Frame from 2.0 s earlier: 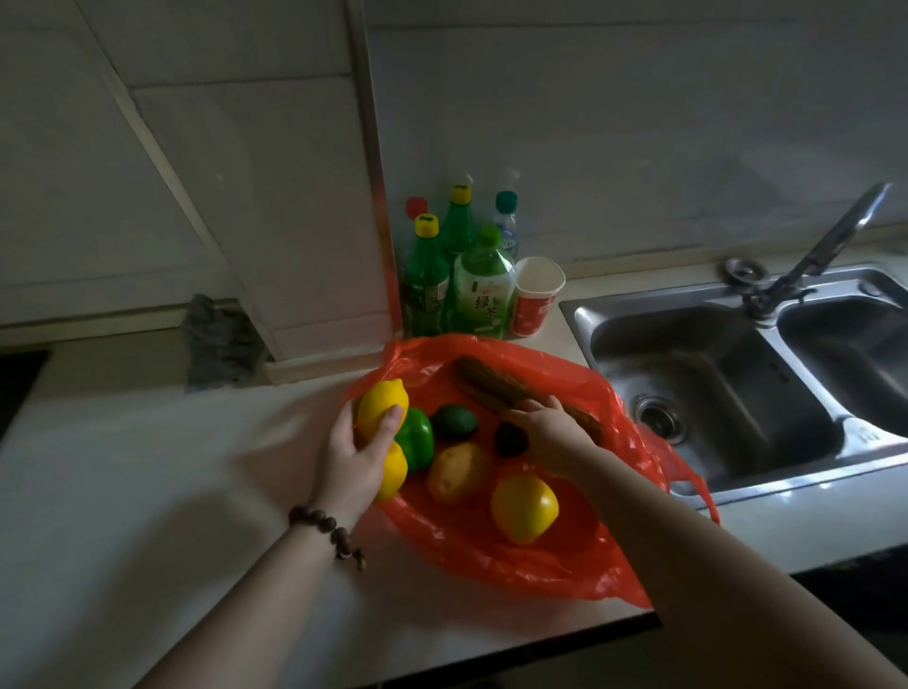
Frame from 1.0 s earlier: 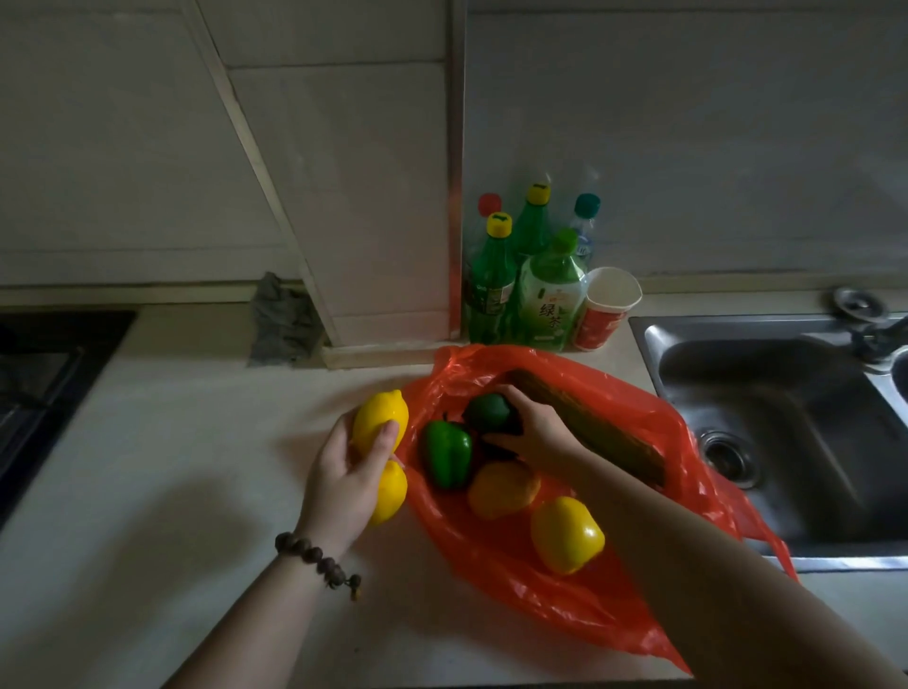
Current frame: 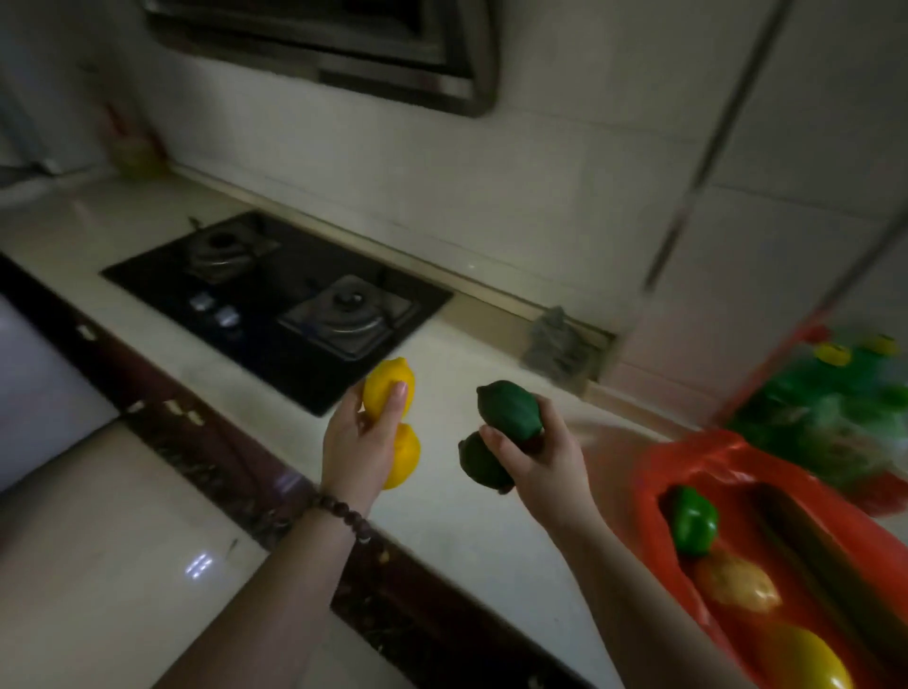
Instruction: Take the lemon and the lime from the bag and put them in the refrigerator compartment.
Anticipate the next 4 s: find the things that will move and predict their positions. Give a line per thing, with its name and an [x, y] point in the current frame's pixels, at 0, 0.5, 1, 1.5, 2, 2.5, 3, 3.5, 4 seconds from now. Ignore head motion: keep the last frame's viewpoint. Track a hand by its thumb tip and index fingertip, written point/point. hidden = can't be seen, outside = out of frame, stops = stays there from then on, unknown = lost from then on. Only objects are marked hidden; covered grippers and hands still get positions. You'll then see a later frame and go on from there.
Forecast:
yellow lemon: [389, 386] outside outside outside outside outside outside outside outside
yellow lemon: [402, 455] outside outside outside outside outside outside outside outside
dark green lime: [509, 409] outside outside outside outside outside outside outside outside
dark green lime: [485, 460] [63, 428] outside outside outside outside outside outside outside
left hand: [398, 380]/[384, 377] outside outside outside outside outside outside outside outside
right hand: [487, 432]/[507, 398] outside/[29, 353] outside outside outside outside outside outside outside

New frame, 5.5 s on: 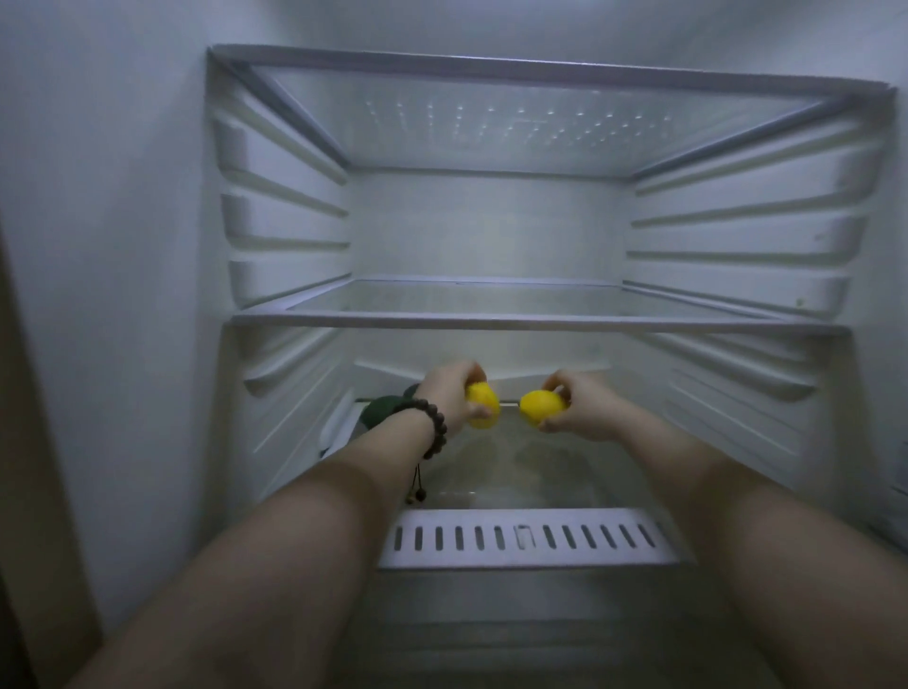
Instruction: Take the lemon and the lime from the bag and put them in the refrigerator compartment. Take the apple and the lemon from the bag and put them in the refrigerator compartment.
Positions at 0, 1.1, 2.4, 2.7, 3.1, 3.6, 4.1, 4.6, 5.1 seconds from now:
yellow lemon: [542, 408] [518, 395] stops
left hand: [492, 412]/[482, 379] [486, 428]/[458, 398] unknown

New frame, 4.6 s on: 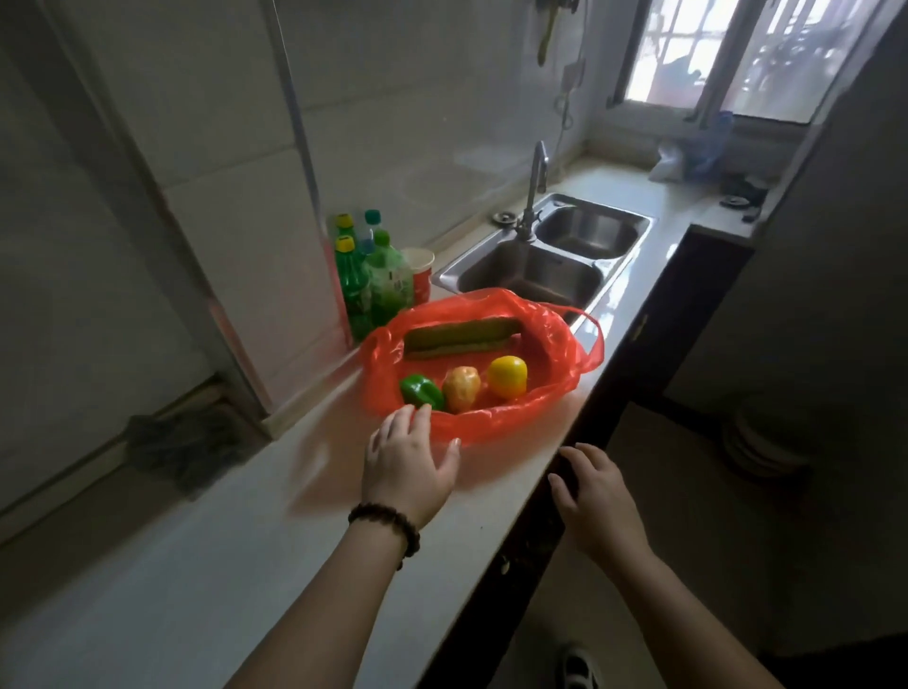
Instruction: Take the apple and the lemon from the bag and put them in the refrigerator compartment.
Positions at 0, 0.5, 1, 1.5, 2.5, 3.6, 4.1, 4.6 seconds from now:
yellow apple: [506, 375] [506, 375] [505, 371] [486, 328] outside hidden hidden hidden
brown potato: [461, 386] [461, 386] [469, 376] [434, 343] outside hidden hidden hidden
left hand: [456, 435]/[426, 400] [475, 370]/[444, 358] [482, 386]/[454, 361] [455, 344]/[410, 329] outside unknown
right hand: [551, 470]/[560, 440] [517, 369]/[510, 342] [505, 388]/[499, 346] [486, 348]/[482, 308] outside unknown

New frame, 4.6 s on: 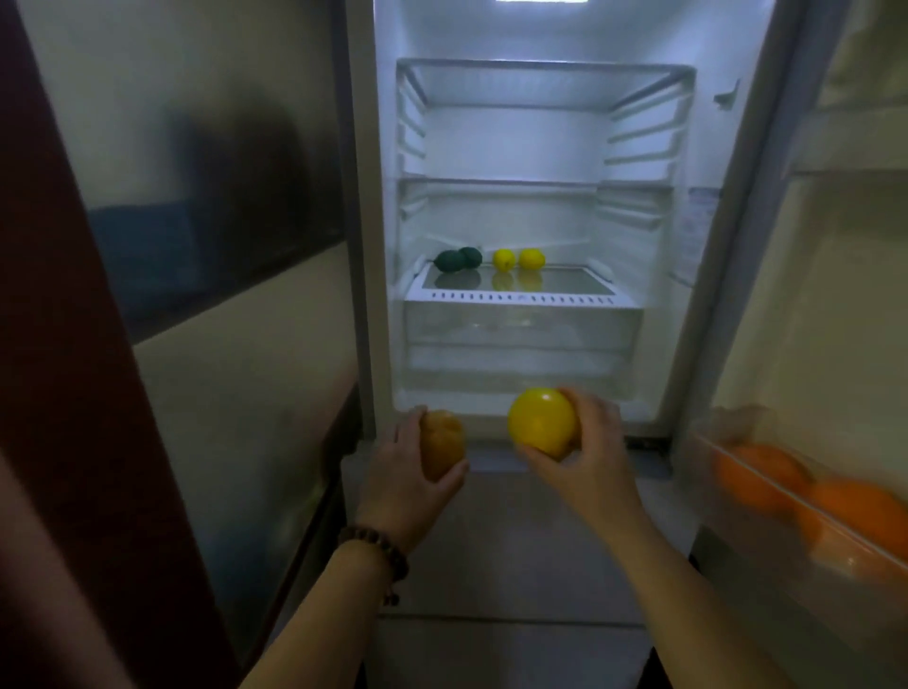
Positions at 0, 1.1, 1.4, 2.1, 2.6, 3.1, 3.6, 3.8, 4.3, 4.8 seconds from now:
yellow apple: [543, 422] [481, 257] stops
brown potato: [440, 445] [449, 347] [450, 349] [441, 375] [427, 376] [439, 367] [459, 344] [455, 332] [458, 307] [547, 314]
left hand: [468, 459]/[424, 402] [468, 347]/[439, 305] [471, 351]/[442, 308] [463, 382]/[438, 337] [450, 384]/[425, 339] [462, 376]/[437, 330] [481, 357]/[455, 303] [478, 346]/[451, 294] [482, 319]/[457, 268] [543, 323]/[558, 288]
right hand: [516, 451]/[554, 390] [475, 259]/[488, 238] [480, 261]/[497, 229] [508, 315]/[515, 328] [540, 316]/[534, 352] [543, 332]/[535, 361] [550, 357]/[541, 385] [550, 354]/[561, 354] [564, 338]/[559, 329] [587, 355]/[583, 334]

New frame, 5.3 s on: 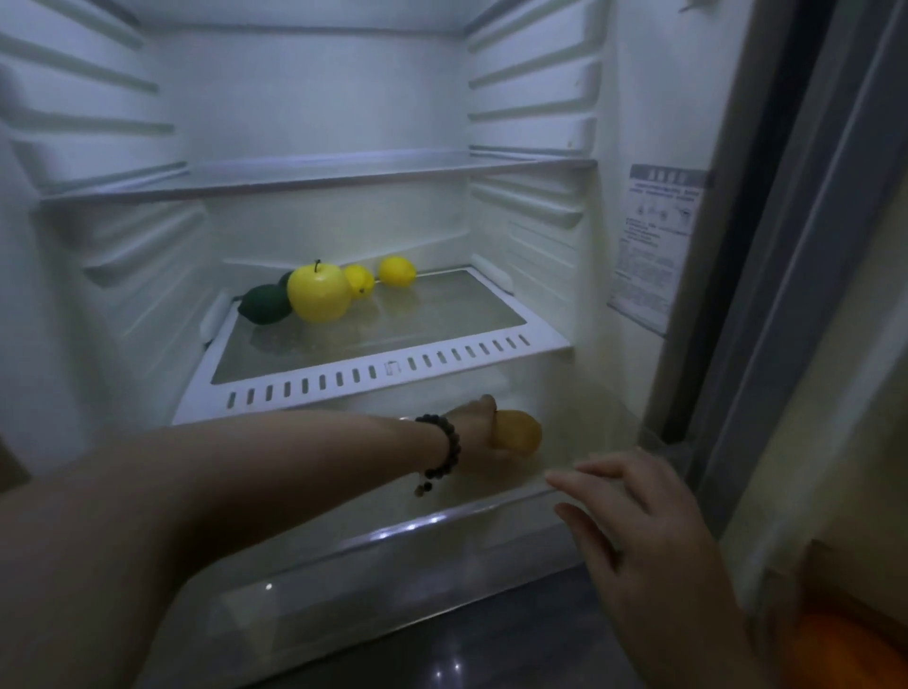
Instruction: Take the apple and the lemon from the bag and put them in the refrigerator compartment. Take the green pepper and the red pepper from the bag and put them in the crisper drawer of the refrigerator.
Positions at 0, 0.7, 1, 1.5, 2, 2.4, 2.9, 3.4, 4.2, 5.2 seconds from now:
brown potato: [514, 433] [501, 406] stops
left hand: [506, 443]/[491, 416] [498, 426]/[455, 388] [511, 415]/[454, 420] [729, 565]/[630, 408] unknown
right hand: [566, 500]/[549, 470] [549, 511]/[546, 468] [537, 520]/[541, 466] [749, 667]/[755, 551] unknown

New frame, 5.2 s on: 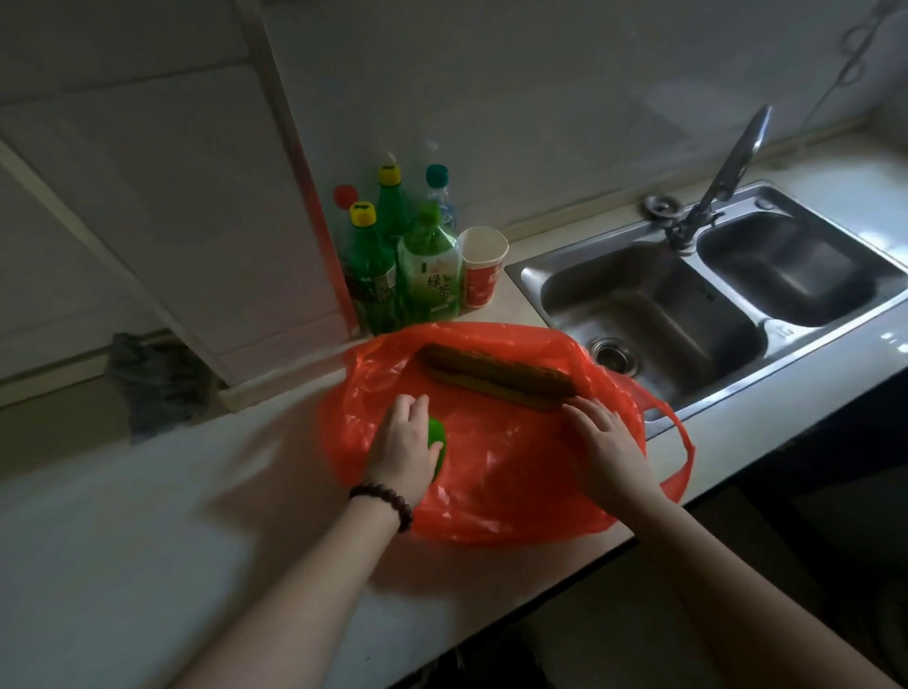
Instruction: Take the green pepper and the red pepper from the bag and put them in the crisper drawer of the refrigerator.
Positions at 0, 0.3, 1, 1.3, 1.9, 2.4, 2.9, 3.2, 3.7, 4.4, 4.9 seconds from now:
green bell pepper: [430, 445] [429, 455] [537, 442] [534, 443] [457, 393] outside hidden hidden hidden hidden hidden
red bell pepper: hidden [587, 423] [605, 413] [603, 407] [561, 363] [228, 564] hidden hidden hidden hidden hidden
red plastic bag: [490, 433] [498, 431] [532, 432] [545, 433] [545, 433] [545, 433] hidden hidden hidden hidden hidden
left hand: [439, 434]/[422, 386] [447, 464]/[434, 420] [559, 469]/[510, 404] [557, 467]/[511, 408] [496, 414]/[426, 369] outside unknown
right hand: [567, 439]/[562, 396] [590, 435]/[591, 387] [616, 439]/[633, 378] [601, 433]/[617, 380] [551, 401]/[559, 330] [235, 633]/[198, 530] unknown

